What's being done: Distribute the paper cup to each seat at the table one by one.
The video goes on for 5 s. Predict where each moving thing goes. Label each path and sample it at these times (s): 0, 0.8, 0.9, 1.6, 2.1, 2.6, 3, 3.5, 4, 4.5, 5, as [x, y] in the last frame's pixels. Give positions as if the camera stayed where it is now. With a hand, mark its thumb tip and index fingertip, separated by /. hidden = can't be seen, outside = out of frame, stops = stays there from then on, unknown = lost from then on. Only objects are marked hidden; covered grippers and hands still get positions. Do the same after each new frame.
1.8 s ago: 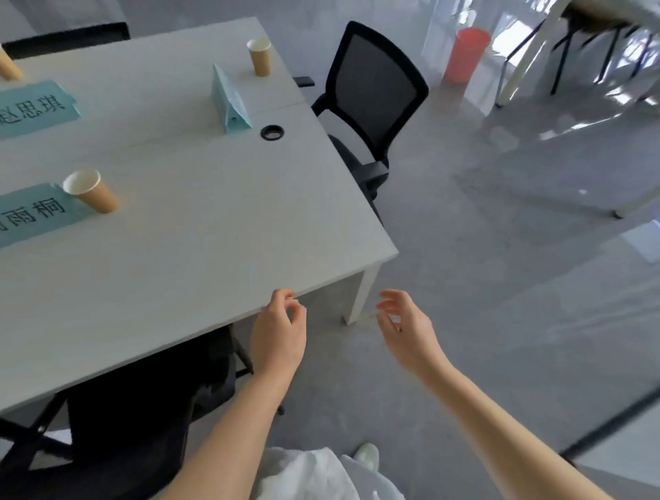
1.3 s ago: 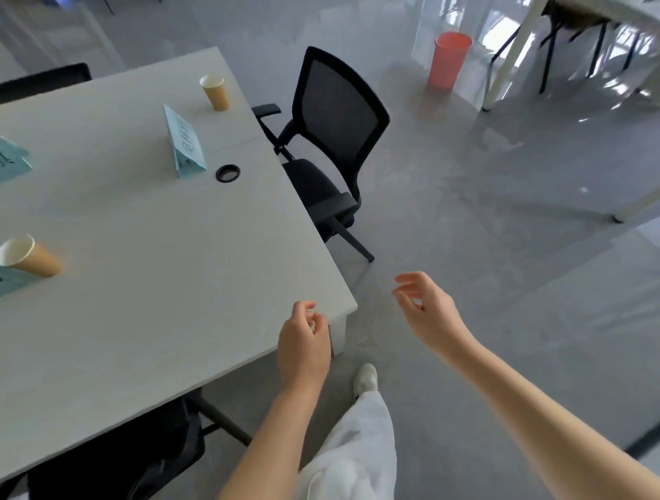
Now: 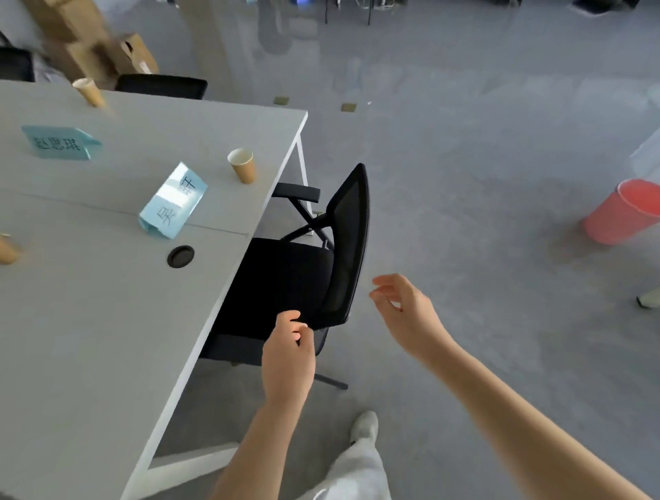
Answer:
brown paper cup: [242, 166] [242, 166] [242, 166] [242, 166] [241, 165] [203, 156] [199, 162] stops
left hand: [300, 325]/[300, 311] [320, 200]/[312, 199] [322, 195]/[313, 195] [247, 182]/[233, 183] [233, 195]/[215, 198] [237, 196]/[218, 195] [237, 194]/[218, 193] [238, 191]/[216, 191] [307, 121]/[293, 123] [324, 72]/[316, 72] [265, 51]/[261, 54]
right hand: [378, 291]/[373, 282] [355, 156]/[346, 157] [352, 149]/[344, 151] [269, 148]/[264, 138] [248, 175]/[235, 158] [205, 164]/[201, 149] [204, 169]/[197, 155] [271, 147]/[262, 145] [331, 94]/[324, 95] [335, 50]/[329, 53] [274, 28]/[269, 32]

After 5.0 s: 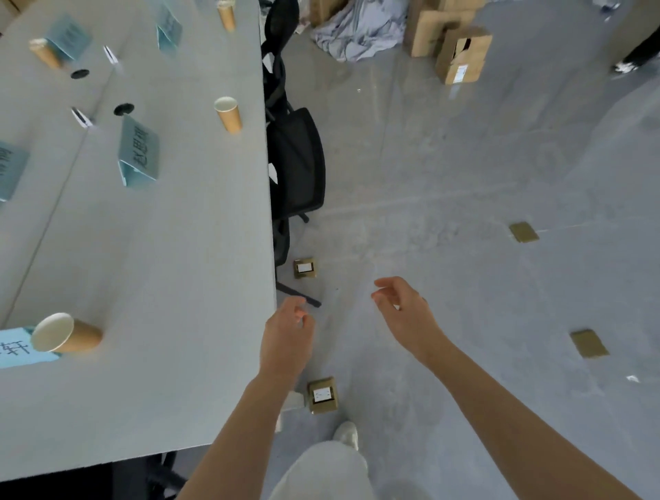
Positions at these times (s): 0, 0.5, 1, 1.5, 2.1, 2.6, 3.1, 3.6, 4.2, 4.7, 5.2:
brown paper cup: [229, 114] [229, 114] [229, 114] [229, 114] [229, 114] [218, 112] [157, 104] [140, 118] [144, 124] stops
left hand: [304, 312]/[306, 302] [349, 218]/[345, 214] [331, 163]/[324, 160] [267, 126]/[259, 127] [240, 132]/[225, 139] [218, 142]/[198, 147] [203, 142]/[184, 156] [203, 145]/[185, 158] [204, 146]/[186, 157] [254, 65]/[248, 72] [277, 14]/[272, 17]
right hand: [378, 292]/[375, 283] [400, 183]/[393, 182] [361, 113]/[353, 114] [287, 83]/[282, 86] [244, 99]/[230, 93] [227, 110]/[209, 104] [163, 104]/[149, 94] [146, 119]/[133, 107] [216, 100]/[210, 102] [267, 37]/[262, 40] outside

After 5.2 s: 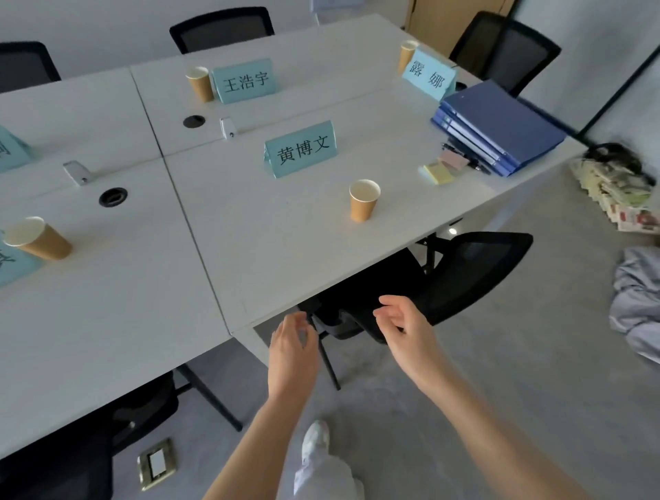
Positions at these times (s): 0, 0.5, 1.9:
brown paper cup: [363, 200] [363, 200] [371, 144]
left hand: [305, 325]/[306, 312] [315, 243]/[312, 239] [328, 202]/[305, 214]
right hand: [379, 313]/[377, 298] [387, 218]/[392, 207] [371, 151]/[374, 136]

